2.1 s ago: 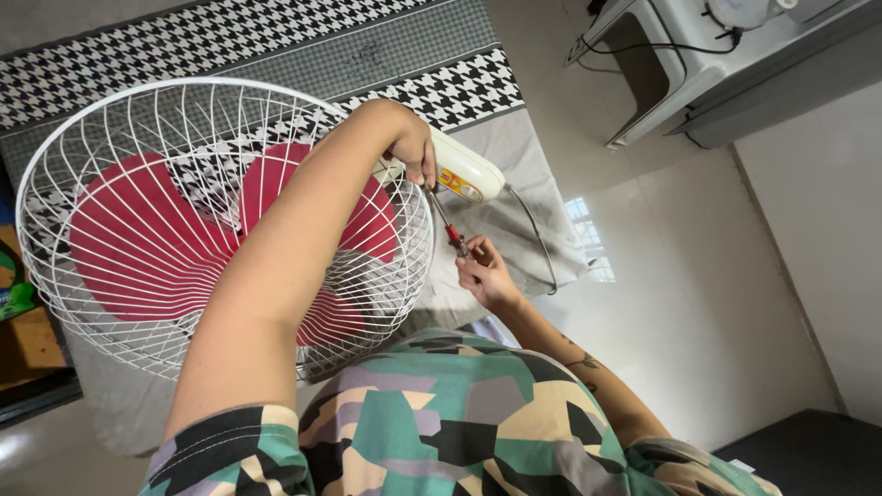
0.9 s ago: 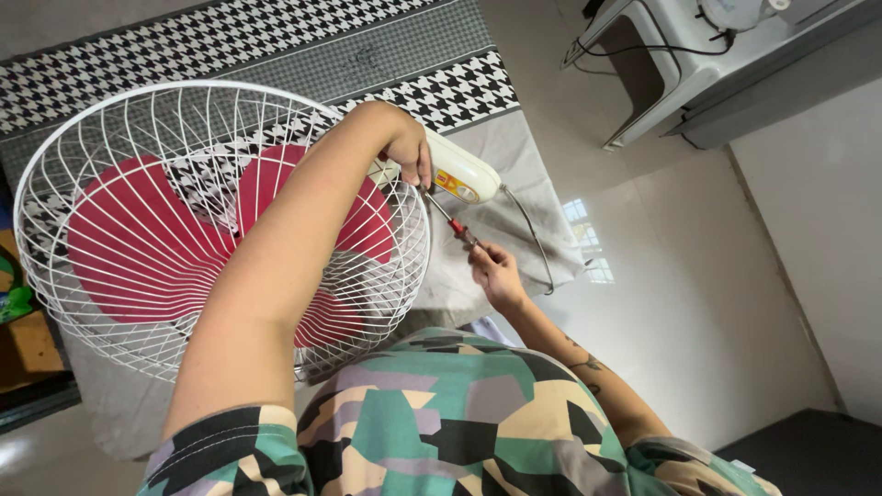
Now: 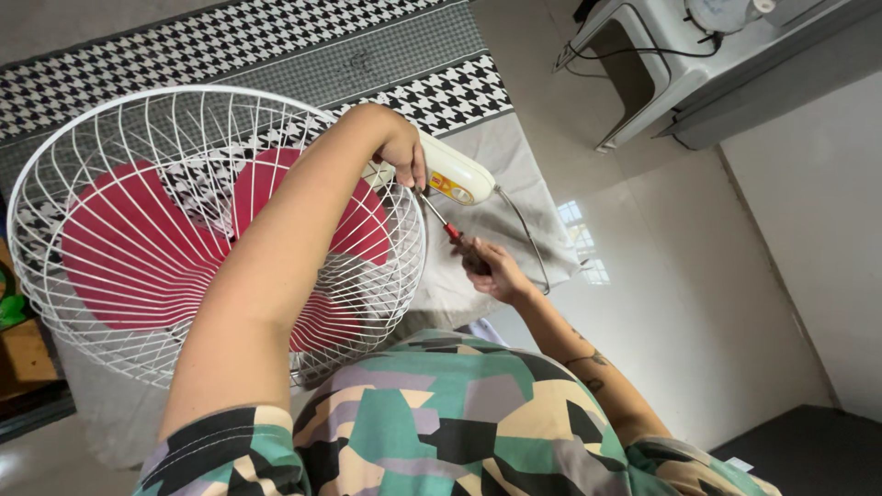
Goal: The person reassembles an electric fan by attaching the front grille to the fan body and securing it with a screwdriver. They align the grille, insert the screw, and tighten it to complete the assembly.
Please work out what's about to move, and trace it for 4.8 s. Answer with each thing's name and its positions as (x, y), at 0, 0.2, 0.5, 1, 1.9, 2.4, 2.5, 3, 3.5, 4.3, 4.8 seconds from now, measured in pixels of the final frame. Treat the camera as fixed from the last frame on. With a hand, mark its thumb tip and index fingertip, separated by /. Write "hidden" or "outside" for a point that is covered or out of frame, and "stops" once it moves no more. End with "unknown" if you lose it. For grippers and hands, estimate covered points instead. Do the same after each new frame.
right hand: (477, 244)/(461, 253) (473, 254)/(477, 247) (471, 250)/(464, 255) (468, 240)/(466, 266) (462, 252)/(464, 255) (465, 258)/(470, 260) (468, 252)/(468, 261) (467, 250)/(469, 245) (460, 261)/(463, 255) (468, 245)/(451, 254) (478, 234)/(469, 247)

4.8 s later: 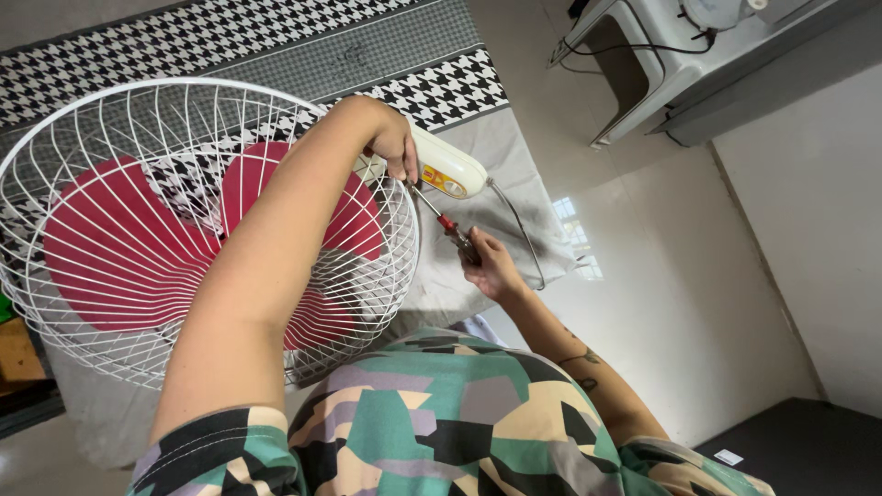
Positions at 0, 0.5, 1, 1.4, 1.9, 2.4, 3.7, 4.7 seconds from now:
right hand: (475, 229)/(466, 243) (469, 231)/(453, 250) (452, 247)/(441, 246) (463, 240)/(462, 244) (462, 246)/(468, 240) (462, 250)/(464, 246) (459, 245)/(458, 240) (449, 250)/(467, 247)

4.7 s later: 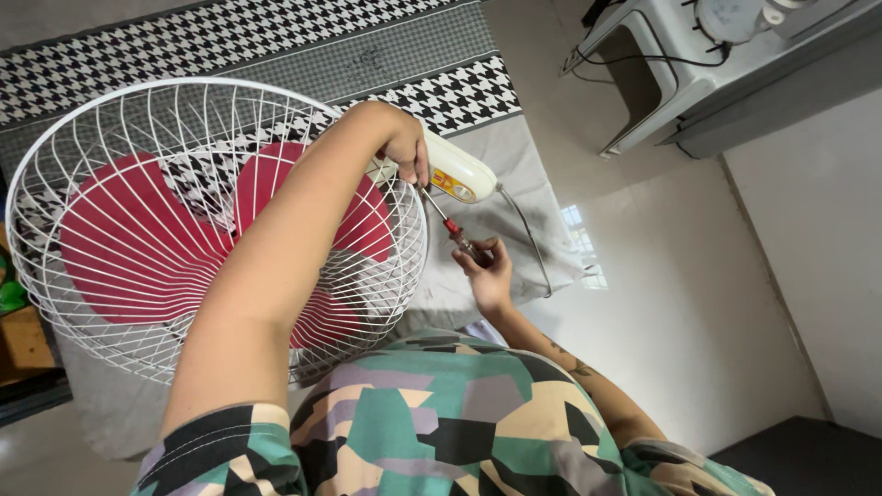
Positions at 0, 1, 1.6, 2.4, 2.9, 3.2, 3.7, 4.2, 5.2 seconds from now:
red and black screwdriver: (452, 226) (446, 228) (445, 227) (445, 225) (440, 227) (438, 231) (448, 228) (455, 200) (441, 228)
left hand: (405, 184)/(423, 185) (401, 183)/(420, 183) (402, 184)/(422, 183) (400, 157)/(364, 145) (381, 138)/(368, 137) (379, 135)/(369, 137) (385, 124)/(375, 107) (372, 166)/(352, 174) (357, 152)/(360, 116)
right hand: (457, 254)/(475, 252) (453, 254)/(460, 250) (454, 247)/(450, 250) (448, 245)/(453, 236) (452, 243)/(449, 243) (457, 239)/(440, 251) (442, 250)/(451, 252) (443, 210)/(417, 216) (445, 244)/(443, 231)

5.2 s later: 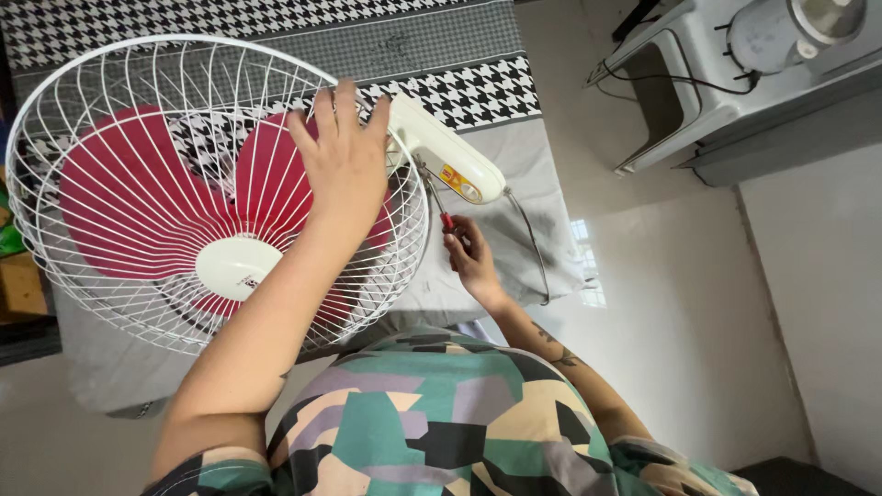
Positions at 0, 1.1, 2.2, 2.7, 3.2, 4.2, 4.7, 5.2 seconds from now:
red and black screwdriver: (446, 220) (444, 225) (449, 220) (469, 191) (396, 77) (402, 86) (279, 171) (285, 150)
white electric fan with red blades and wire grille: (233, 198) (237, 201) (229, 199) (228, 212) (229, 223) stops
left hand: (371, 131)/(378, 94) (387, 126)/(389, 123) (382, 124)/(381, 124) (330, 101)/(300, 70) (321, 70)/(321, 73) (236, 113)/(191, 86) (108, 314)/(135, 298) (107, 317)/(127, 304)
right hand: (448, 237)/(448, 224) (459, 233)/(440, 244) (466, 217)/(449, 243) (450, 202)/(452, 205) (376, 109)/(374, 99) (380, 112)/(379, 96) (272, 201)/(263, 158) (277, 202)/(283, 150)

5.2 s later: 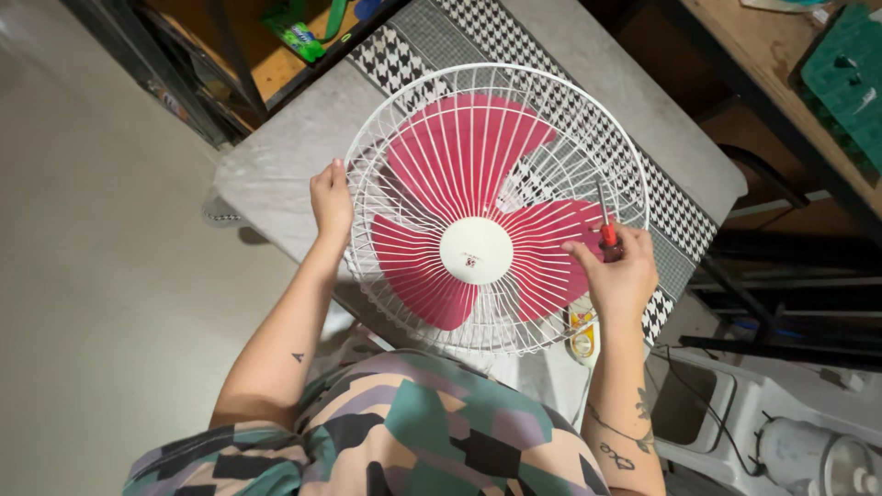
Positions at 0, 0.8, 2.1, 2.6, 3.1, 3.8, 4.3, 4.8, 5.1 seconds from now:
red and black screwdriver: (608, 233) (589, 348) (564, 348) (563, 349) (568, 351) (562, 348) (567, 346) (571, 346) (564, 346)
white electric fan with red blades and wire grille: (492, 216) (534, 222) (538, 221) (536, 221) (534, 221) (525, 216) stops
left hand: (338, 161)/(346, 165) (601, 314)/(612, 288) (627, 296)/(623, 267) stops
right hand: (561, 246)/(603, 230) (580, 360)/(593, 354) (554, 359)/(565, 353) (556, 360)/(562, 350) (562, 362)/(566, 354) (555, 358)/(558, 358) (576, 361)/(556, 355) (566, 358)/(576, 357) (569, 355)/(554, 348)

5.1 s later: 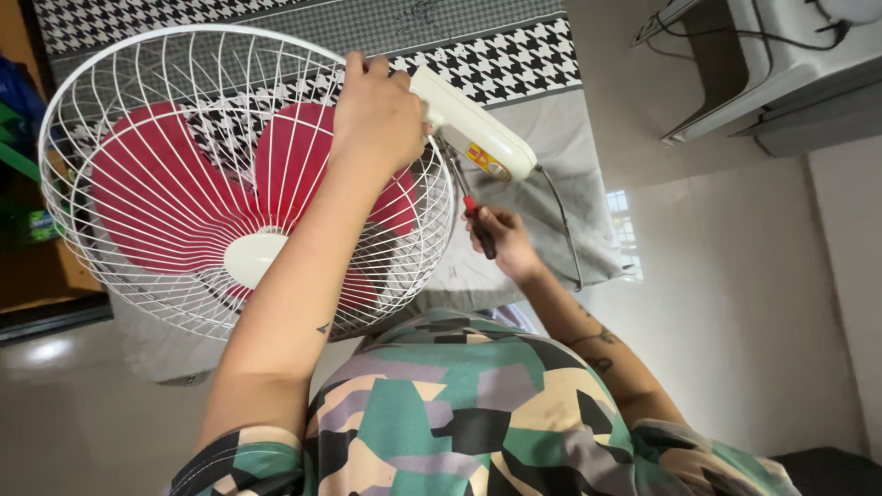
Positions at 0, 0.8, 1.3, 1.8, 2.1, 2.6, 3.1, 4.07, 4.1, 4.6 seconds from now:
right hand: (480, 209)/(466, 215) (473, 214)/(478, 202) (478, 225)/(473, 219) (476, 213)/(483, 204) (486, 212)/(469, 223) (472, 215)/(477, 209) (482, 216)/(461, 227) (473, 216)/(467, 225) (472, 217)/(466, 229) (483, 212)/(478, 221)

